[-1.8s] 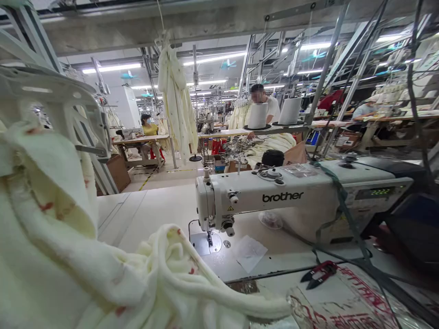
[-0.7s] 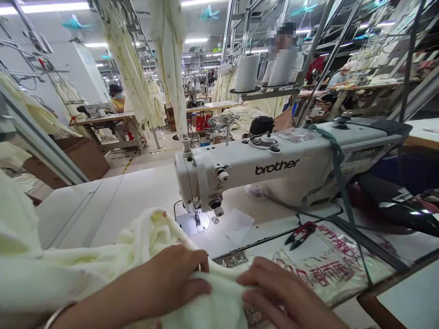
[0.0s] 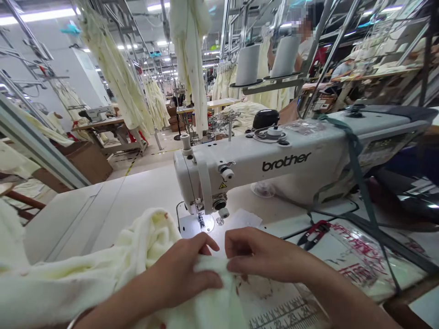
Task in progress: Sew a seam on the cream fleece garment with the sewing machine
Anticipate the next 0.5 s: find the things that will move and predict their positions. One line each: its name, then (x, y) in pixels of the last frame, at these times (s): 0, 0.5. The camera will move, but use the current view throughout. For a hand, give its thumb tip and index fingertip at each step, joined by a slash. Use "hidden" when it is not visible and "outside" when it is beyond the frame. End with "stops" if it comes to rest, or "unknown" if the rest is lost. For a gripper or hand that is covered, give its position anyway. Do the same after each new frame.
left hand: (219, 280)/(216, 255) (218, 263)/(215, 266)
right hand: (234, 270)/(234, 264) (237, 261)/(238, 259)

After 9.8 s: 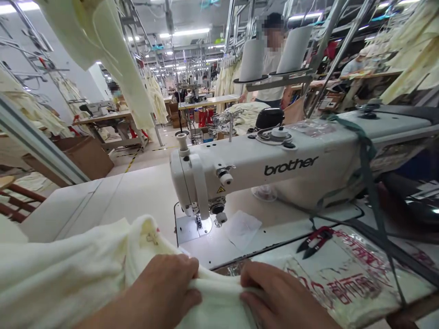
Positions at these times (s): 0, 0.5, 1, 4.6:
cream fleece garment: (113, 274) (118, 276) (121, 272) (106, 260)
left hand: (195, 296)/(196, 285) (221, 293)/(216, 277) (229, 282)/(224, 283) (192, 221)/(190, 221)
right hand: (249, 288)/(243, 290) (246, 283)/(243, 280) (250, 278)/(245, 278) (218, 241)/(211, 254)

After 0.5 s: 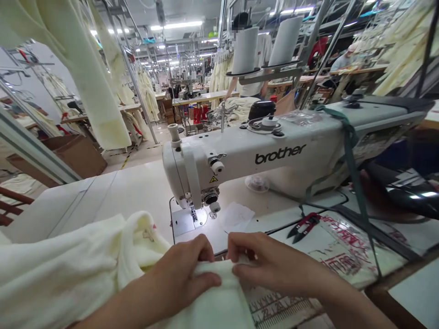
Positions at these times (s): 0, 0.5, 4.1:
cream fleece garment: (113, 270) (116, 265) (101, 255)
left hand: (216, 279)/(212, 265) (223, 268)/(219, 271) (188, 215)/(186, 215)
right hand: (240, 269)/(236, 266) (243, 264)/(238, 264) (212, 231)/(206, 244)

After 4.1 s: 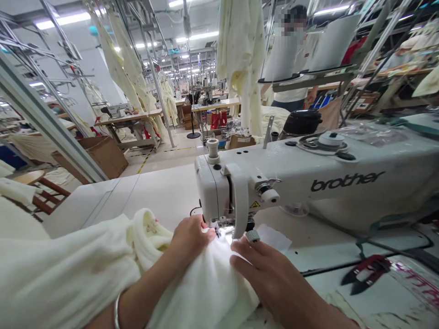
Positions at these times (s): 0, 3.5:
cream fleece garment: (123, 267) (105, 323)
left hand: (210, 231)/(207, 231) outside/(260, 323)
right hand: (244, 261)/(235, 274) (291, 328)/(271, 316)

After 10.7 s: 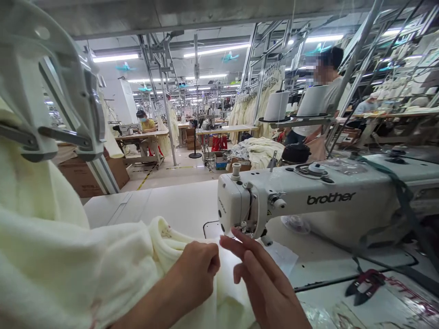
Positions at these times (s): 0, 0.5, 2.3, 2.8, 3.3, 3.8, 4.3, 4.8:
cream fleece garment: (120, 270) (134, 262) (147, 252) (178, 249) (167, 254) stops
red and black thread snips: (366, 284) (366, 284) (366, 284) (366, 284) (321, 268) (268, 257) (386, 291) (386, 291)
left hand: (209, 266)/(214, 275) (210, 262)/(215, 251) (212, 253)/(221, 256) (247, 262)/(255, 265) (245, 258)/(249, 266) (242, 256)/(245, 263) (221, 244)/(227, 247) (226, 246)/(227, 251)
right hand: (246, 249)/(234, 237) (240, 240)/(236, 250) (242, 237)/(245, 245) (294, 277)/(292, 290) (361, 291)/(322, 273) (298, 271)/(284, 264) (255, 237)/(244, 237) (249, 246)/(240, 243)

